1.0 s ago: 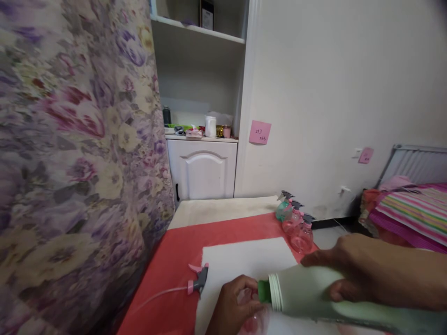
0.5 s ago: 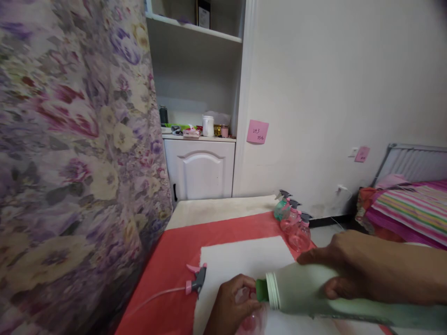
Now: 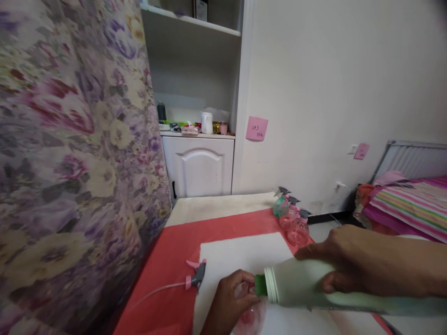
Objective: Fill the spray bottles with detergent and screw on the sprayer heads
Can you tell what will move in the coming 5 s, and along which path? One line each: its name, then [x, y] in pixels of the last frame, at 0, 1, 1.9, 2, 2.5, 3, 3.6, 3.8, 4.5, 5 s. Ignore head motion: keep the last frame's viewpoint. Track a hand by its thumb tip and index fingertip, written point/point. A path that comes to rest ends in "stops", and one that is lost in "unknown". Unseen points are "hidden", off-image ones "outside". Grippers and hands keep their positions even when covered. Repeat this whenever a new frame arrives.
pale green detergent jug: [346, 294] [346, 291] [348, 289] [349, 289] [350, 288] stops
right hand: [330, 288]/[299, 261] [333, 286]/[300, 261] [332, 285]/[306, 273] [333, 286]/[307, 273] [332, 284]/[302, 269] [332, 285]/[302, 268] [333, 285]/[303, 267] [333, 285]/[305, 269] [331, 283]/[306, 271] [333, 284]/[303, 267]

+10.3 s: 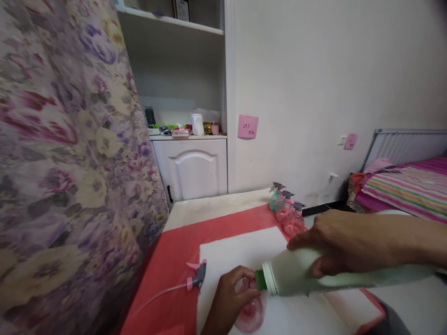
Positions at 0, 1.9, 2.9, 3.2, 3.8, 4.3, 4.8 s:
pale green detergent jug: [341, 271] [341, 269] [241, 229] stops
clear pink spray bottle: [249, 307] [249, 307] [247, 303] [249, 303] [276, 302] [279, 312] [280, 311]
left hand: [257, 292]/[259, 284] [256, 296]/[258, 279] [251, 324]/[250, 275] outside/[244, 275] outside/[262, 275] [233, 299]/[229, 290] [200, 280]/[203, 282]
right hand: [320, 274]/[298, 260] [321, 244]/[308, 227] [243, 241]/[253, 219] [270, 284]/[262, 261] [287, 331]/[274, 279] outside/[278, 285] outside/[277, 287]

